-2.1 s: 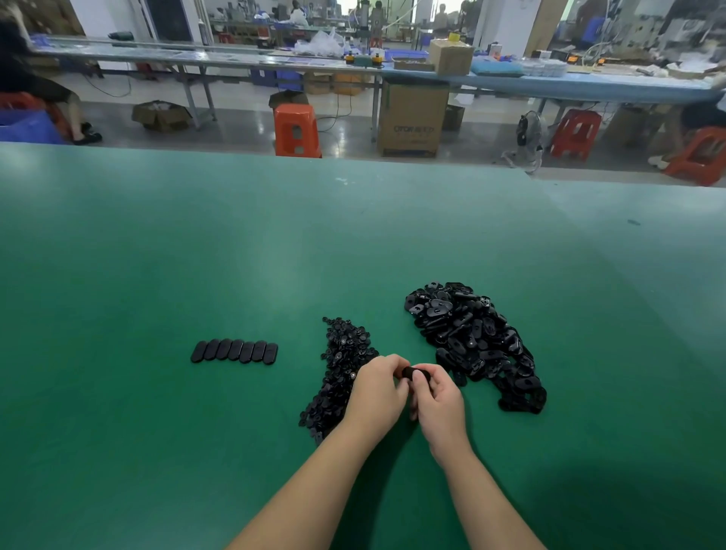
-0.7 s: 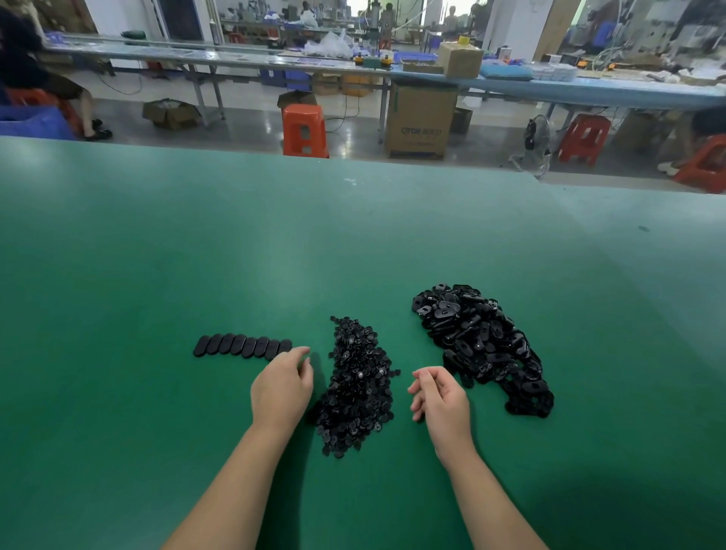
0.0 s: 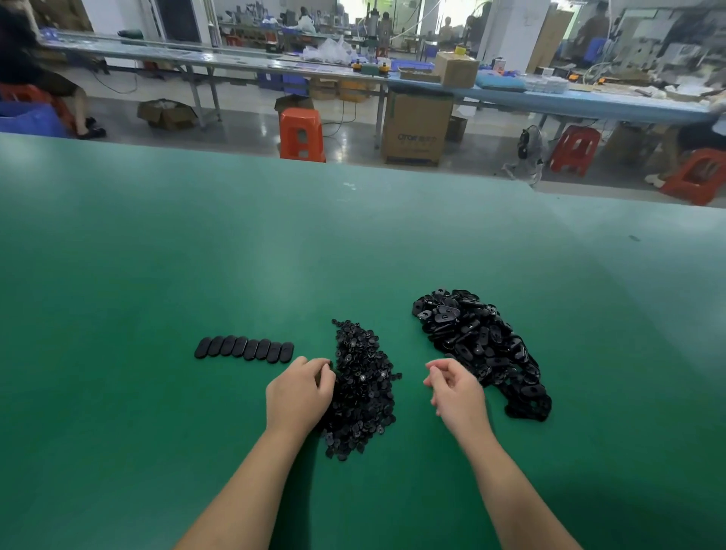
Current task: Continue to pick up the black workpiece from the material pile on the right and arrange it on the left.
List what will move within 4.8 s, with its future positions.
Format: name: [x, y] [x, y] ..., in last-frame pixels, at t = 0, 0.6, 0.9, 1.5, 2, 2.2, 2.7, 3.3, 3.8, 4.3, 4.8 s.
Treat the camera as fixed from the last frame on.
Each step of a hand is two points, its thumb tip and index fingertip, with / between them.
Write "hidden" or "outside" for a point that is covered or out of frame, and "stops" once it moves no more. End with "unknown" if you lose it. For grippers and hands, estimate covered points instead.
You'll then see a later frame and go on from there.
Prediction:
black oval plastic workpiece: hidden hidden hidden hidden [464, 352] [465, 350] [461, 362] [430, 361] [406, 365] stops
left hand: [323, 366]/[331, 372] [322, 366]/[322, 370] [322, 366]/[322, 375] [321, 364]/[321, 373] [321, 364]/[321, 373] [321, 365]/[321, 373] [322, 365]/[320, 373] [316, 361]/[314, 371] [316, 363]/[317, 367] [310, 357]/[317, 354] [372, 356]/[372, 351]
right hand: [434, 371]/[425, 371] [449, 359]/[457, 350] [448, 361]/[456, 356] [458, 341]/[458, 349] [468, 344]/[461, 350] [469, 343]/[457, 345] [460, 360]/[459, 355] [435, 361]/[436, 351] [409, 373]/[414, 367] [412, 376]/[409, 368] [414, 377]/[410, 364]

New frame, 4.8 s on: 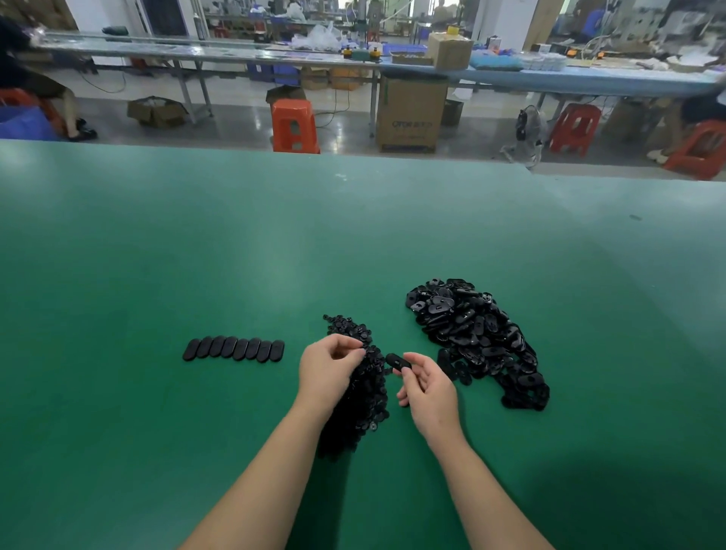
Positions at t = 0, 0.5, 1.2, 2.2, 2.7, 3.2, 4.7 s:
black oval plastic workpiece: [398, 362] [401, 363] [404, 366] [410, 363] [397, 355] [291, 355] [283, 348]
left hand: [362, 351]/[361, 347] [389, 363]/[394, 363] [396, 366]/[397, 366] [402, 363]/[402, 365] [389, 354]/[392, 342] [293, 354]/[285, 349] [315, 360]/[309, 370]

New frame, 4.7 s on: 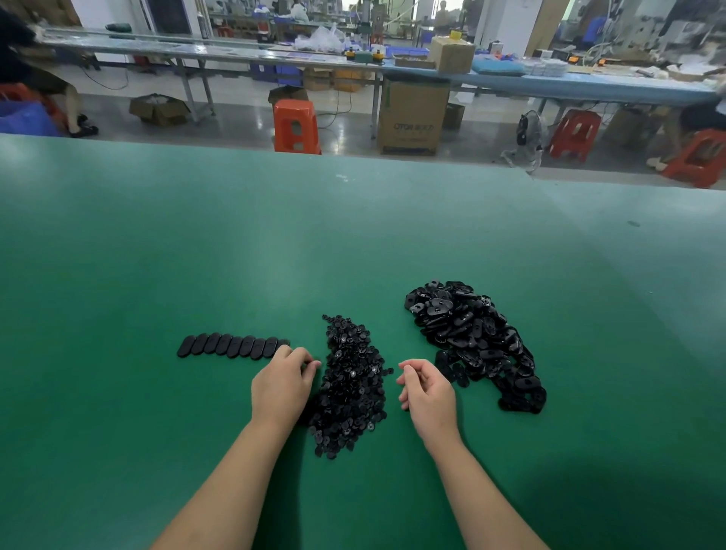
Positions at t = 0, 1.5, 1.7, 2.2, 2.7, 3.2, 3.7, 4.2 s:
left hand: [314, 359]/[307, 370] [308, 360]/[307, 365] [308, 361]/[308, 363] [328, 351]/[329, 340] [373, 359]/[372, 356] [388, 362]/[394, 364] [398, 362]/[394, 358] [400, 364]/[398, 366]
right hand: [409, 369]/[398, 371] [417, 360]/[409, 355] [412, 364]/[404, 362] [409, 369]/[401, 363] [410, 370]/[400, 360] [405, 372]/[396, 365] [408, 372]/[398, 363] [411, 370]/[403, 366]

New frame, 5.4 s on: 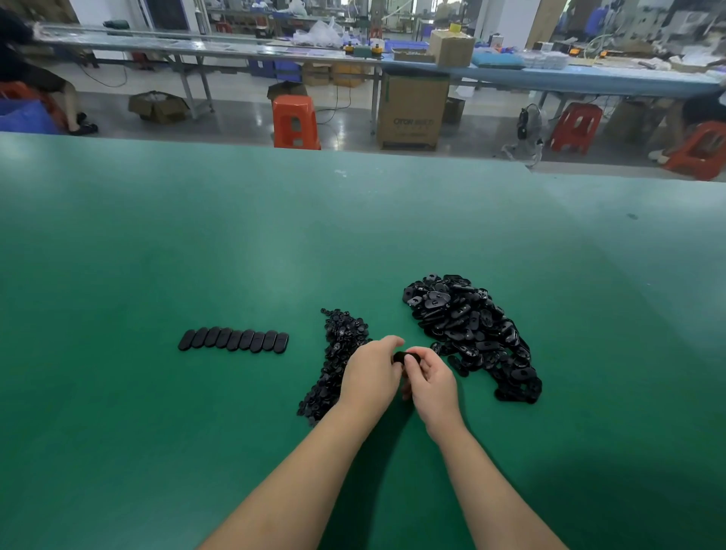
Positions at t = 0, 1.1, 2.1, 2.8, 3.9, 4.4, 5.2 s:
black oval plastic workpiece: [404, 357] [286, 340] stops
black oval plastic workpiece: hidden hidden hidden hidden [417, 342] [409, 357] [408, 356]
left hand: [393, 357]/[400, 342] [282, 345]/[284, 344] [316, 354]/[318, 339] [317, 356]/[321, 348] [322, 357]/[323, 357] [314, 356]/[315, 359] [350, 343]/[356, 336]
right hand: [408, 359]/[402, 359] [409, 357]/[400, 356] [409, 361]/[398, 360] [406, 364]/[395, 360] [417, 344]/[415, 332] [414, 359]/[417, 357] [419, 358]/[413, 352]

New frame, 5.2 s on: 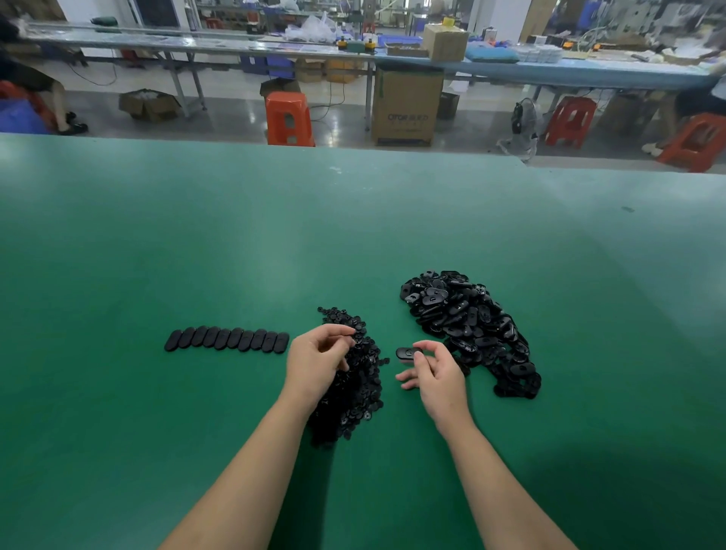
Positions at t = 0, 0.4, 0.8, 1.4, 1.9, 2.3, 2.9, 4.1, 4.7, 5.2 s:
black oval plastic workpiece: [407, 354] [409, 353] [411, 353] [413, 354] [415, 352] [417, 354] [419, 353] [271, 345] [261, 340] [261, 340]
left hand: [348, 341]/[354, 334] [383, 349]/[389, 343] [396, 355]/[401, 353] [403, 352]/[405, 353] [409, 355]/[409, 354] [409, 355]/[407, 354] [406, 359]/[411, 356] [274, 342]/[278, 336] [303, 354]/[306, 358] [289, 346]/[295, 353]
right hand: [418, 355]/[412, 349] [419, 355]/[415, 351] [417, 355]/[410, 347] [414, 359]/[405, 353] [417, 356]/[410, 351] [418, 356]/[409, 352] [421, 354]/[416, 353] [417, 353]/[409, 352] [401, 364]/[394, 363] [424, 359]/[424, 351]

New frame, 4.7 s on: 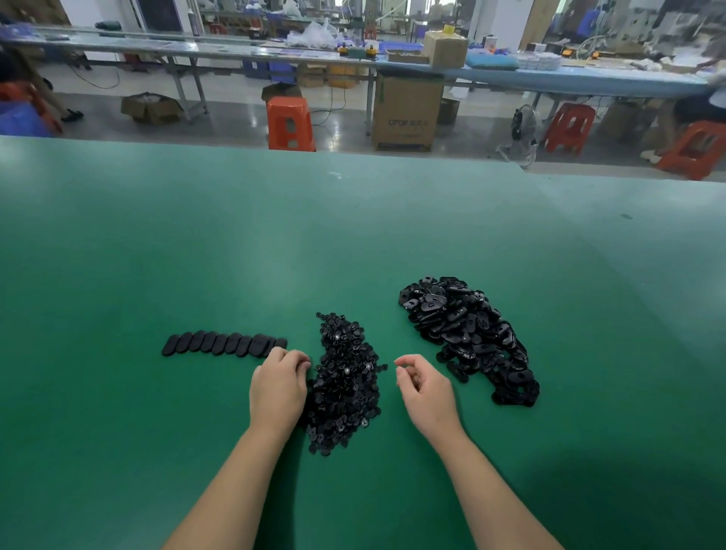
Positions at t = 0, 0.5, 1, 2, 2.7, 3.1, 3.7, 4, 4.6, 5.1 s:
black oval plastic workpiece: hidden hidden [426, 385] [399, 365] [403, 371] [396, 370] [390, 368] [390, 368] [396, 366] [397, 368]
left hand: [301, 360]/[304, 364] [287, 352]/[293, 359] [284, 352]/[292, 358] [286, 356]/[293, 350] [288, 359]/[295, 352] [289, 360]/[296, 354] [290, 360]/[297, 351] [298, 353]/[304, 351] [386, 368]/[393, 362] [395, 367]/[390, 353]
right hand: [399, 370]/[393, 370] [422, 366]/[422, 358] [421, 383]/[423, 381] [408, 365]/[404, 357] [398, 376]/[395, 363] [387, 374]/[388, 373] [401, 369]/[392, 363] [400, 368]/[390, 366] [406, 368]/[394, 366] [410, 370]/[397, 368]

